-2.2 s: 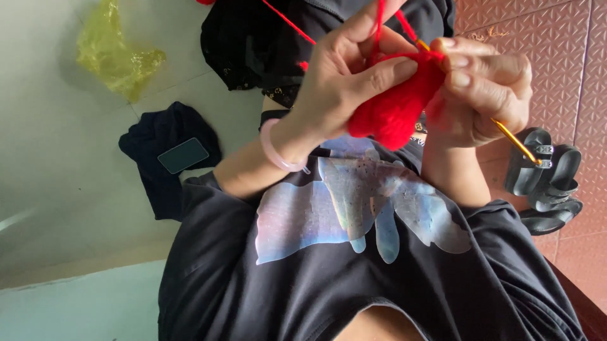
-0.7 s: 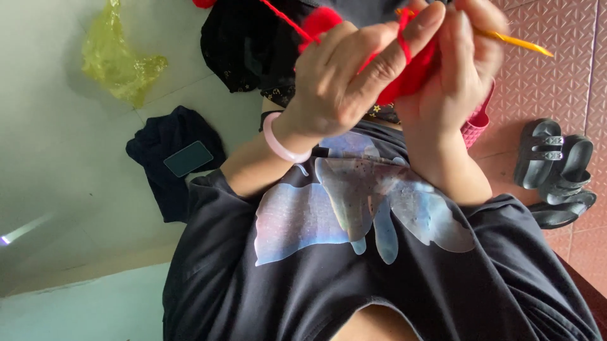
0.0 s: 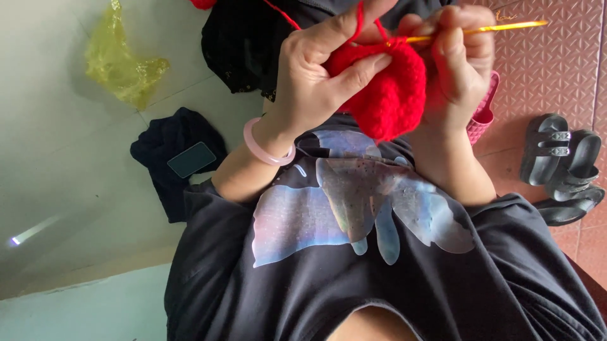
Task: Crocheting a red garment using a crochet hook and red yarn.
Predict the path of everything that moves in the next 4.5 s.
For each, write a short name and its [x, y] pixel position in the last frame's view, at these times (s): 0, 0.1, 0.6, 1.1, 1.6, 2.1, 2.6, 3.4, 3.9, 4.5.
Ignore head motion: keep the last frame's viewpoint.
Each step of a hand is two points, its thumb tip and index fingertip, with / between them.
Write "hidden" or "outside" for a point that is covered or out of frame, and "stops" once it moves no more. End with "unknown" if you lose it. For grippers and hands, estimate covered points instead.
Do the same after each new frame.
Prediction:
gold crochet hook: [465, 31] [477, 38] [498, 69] [492, 104] [485, 49] [459, 43] [438, 42] [458, 40] [458, 40] [453, 40]
red crocheted garment piece: [384, 90] [380, 93] [367, 111] [350, 125] [354, 119] [375, 97] [386, 98] [382, 94] [385, 89] [381, 97]
left hand: [390, 59]/[386, 2] [387, 62]/[387, 2] [387, 82]/[404, 30] [381, 105]/[418, 59] [386, 102]/[411, 55] [392, 53]/[403, 18] [377, 66]/[387, 25] [383, 62]/[380, 12] [385, 58]/[385, 14] [377, 64]/[384, 16]
right hand: [449, 28]/[449, 22] [449, 41]/[450, 33] [453, 63]/[435, 63] [451, 100]/[441, 102] [443, 65]/[445, 63] [430, 55]/[410, 44] [446, 32]/[431, 38] [441, 45]/[427, 49] [420, 53]/[420, 42] [424, 55]/[423, 47]

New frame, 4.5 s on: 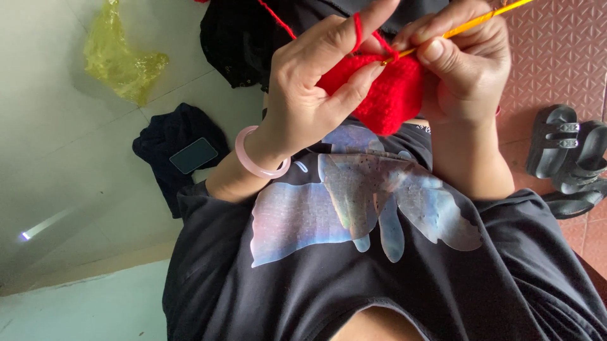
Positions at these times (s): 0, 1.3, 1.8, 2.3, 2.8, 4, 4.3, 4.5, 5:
gold crochet hook: [458, 30] [438, 31] [474, 27] [472, 27] [436, 30] [438, 28] [430, 36] [435, 36] [463, 35]
left hand: [377, 57]/[384, 6] [374, 61]/[380, 9] [370, 52]/[376, 5] [367, 50]/[380, 6] [383, 66]/[376, 5] [384, 65]/[376, 10] [370, 66]/[377, 13] [363, 62]/[377, 21] [366, 65]/[365, 26]
right hand: [427, 47]/[426, 38] [432, 32]/[437, 26] [456, 29]/[462, 24] [460, 29]/[471, 15] [441, 20]/[447, 15] [428, 32]/[420, 30] [431, 35]/[425, 34] [433, 37]/[421, 36] [451, 30]/[440, 36]

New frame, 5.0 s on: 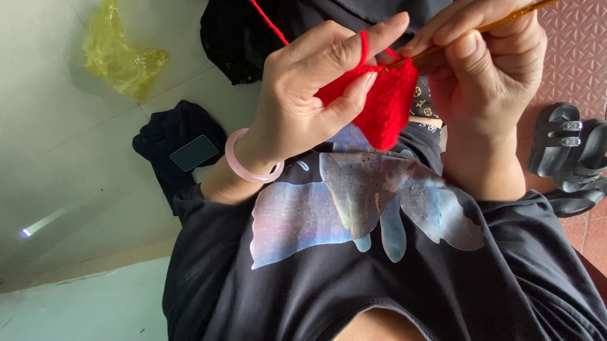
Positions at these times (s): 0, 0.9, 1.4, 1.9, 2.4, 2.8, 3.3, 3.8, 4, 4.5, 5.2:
gold crochet hook: [469, 34] [499, 43] [506, 96] [477, 81] [509, 107] [517, 80] [484, 46] [487, 19] outside [458, 28] [454, 35]
red crocheted garment piece: [380, 102] [381, 105] [389, 89] [406, 78] [383, 90] [380, 86] [400, 78] [409, 62] [411, 48] [388, 71] [386, 70]
left hand: [369, 64]/[371, 25] [363, 56]/[399, 27] [373, 42]/[405, 17] [406, 43]/outside [404, 66]/outside [400, 43]/outside [412, 45]/outside [395, 44]/[415, 22] [409, 53]/[414, 8] [406, 47]/outside [393, 48]/outside
right hand: [457, 30]/[446, 35] [458, 47]/[450, 44] [437, 53]/[430, 63] [458, 62]/[457, 48] [477, 78]/[458, 76] [478, 58]/[458, 70] [460, 42]/[454, 37] [473, 6]/[461, 5] outside [447, 24]/[432, 26] [442, 30]/[431, 30]

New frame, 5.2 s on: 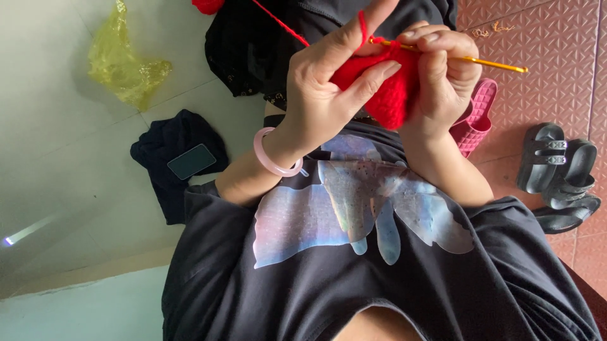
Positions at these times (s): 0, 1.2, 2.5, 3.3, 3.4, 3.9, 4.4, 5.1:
gold crochet hook: [448, 56] [474, 46] [493, 80] [466, 99] [464, 86] [481, 58] [474, 63] [442, 53]
red crocheted garment piece: [386, 85] [409, 64] [365, 114] [351, 119] [350, 120] [370, 109] [384, 98] [388, 105]
left hand: [392, 66]/[377, 12] [399, 47]/[388, 20] [385, 92]/[377, 20] [384, 100]/[417, 41] [379, 104]/[423, 50] [404, 94]/[423, 28] [406, 67]/[401, 22] [401, 89]/[403, 24]
right hand: [437, 51]/[427, 51] [459, 31]/[453, 9] [455, 78]/[433, 80] [449, 94]/[435, 102] [447, 81]/[438, 91] [445, 67]/[441, 71] [443, 63]/[436, 71] [423, 59]/[414, 53]

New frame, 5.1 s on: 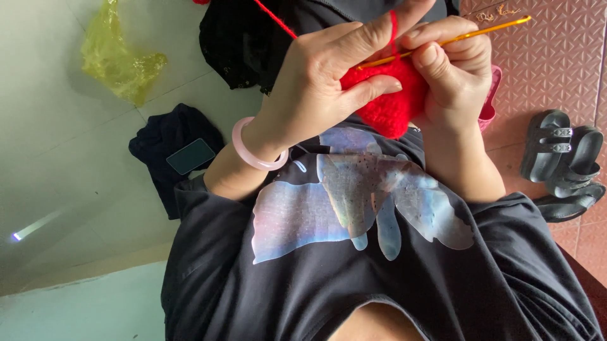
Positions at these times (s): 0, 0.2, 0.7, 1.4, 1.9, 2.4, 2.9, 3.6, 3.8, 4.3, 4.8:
gold crochet hook: [444, 43] [463, 37] [467, 34] [468, 37] [491, 36] [493, 52] [470, 53] [490, 24] [498, 28] [493, 85] [471, 88]
red crocheted garment piece: [387, 99] [386, 96] [384, 98] [381, 102] [384, 102] [388, 95] [398, 79] [388, 93] [389, 92] [390, 79] [390, 67]
left hand: [400, 82]/[401, 13] [390, 66]/[400, 12] [386, 65]/[402, 11] [380, 59]/[403, 11] [380, 58]/[399, 12] [371, 50]/[401, 8] [382, 37]/outside [378, 46]/outside [379, 43]/outside [374, 29]/outside [386, 31]/outside
right hand: [423, 49]/[414, 43] [441, 45]/[434, 36] [452, 36]/[447, 32] [458, 31]/[443, 34] [466, 30]/[463, 33] [463, 36]/[463, 54] [465, 30]/[447, 44] [471, 20]/[461, 19] [475, 22]/[462, 28] [439, 41]/[425, 53] [432, 53]/[422, 43]

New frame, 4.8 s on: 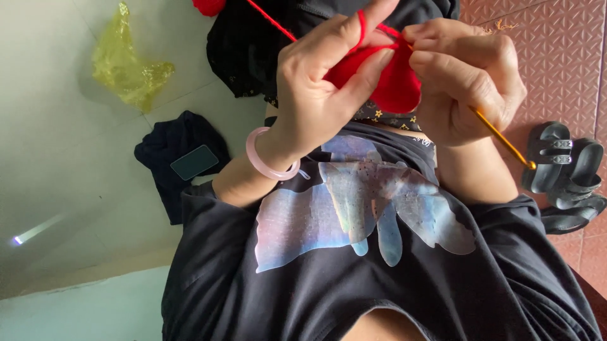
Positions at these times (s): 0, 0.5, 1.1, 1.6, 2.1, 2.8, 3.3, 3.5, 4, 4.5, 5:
gold crochet hook: [465, 99] [472, 94] [496, 82] [458, 57] [493, 78] [505, 20] [399, 64] [384, 68] [382, 75] [372, 80] [368, 83]
red crocheted garment piece: [389, 79] [393, 93] [378, 94] [392, 98] [405, 135] [418, 111] [335, 120] [315, 136] [344, 119] stops
left hand: [386, 46]/[383, 10] [399, 60]/outside [376, 36]/[402, 22] [403, 69]/[415, 26] [354, 131]/[362, 123] [265, 171]/[284, 119] [337, 87]/[338, 83] [317, 94]/[316, 92] [336, 87]/[337, 86] [327, 88]/[327, 74] [324, 85]/[333, 95]
right hand: [428, 66]/[419, 57] [453, 80]/[449, 78] [470, 64]/[459, 76] [442, 56]/[433, 57] [450, 94]/[441, 92] [469, 19]/[473, 27] [365, 73]/[366, 63] [400, 69]/[400, 56] [368, 109]/[372, 54] [442, 94]/[444, 67] [378, 67]/[374, 73]

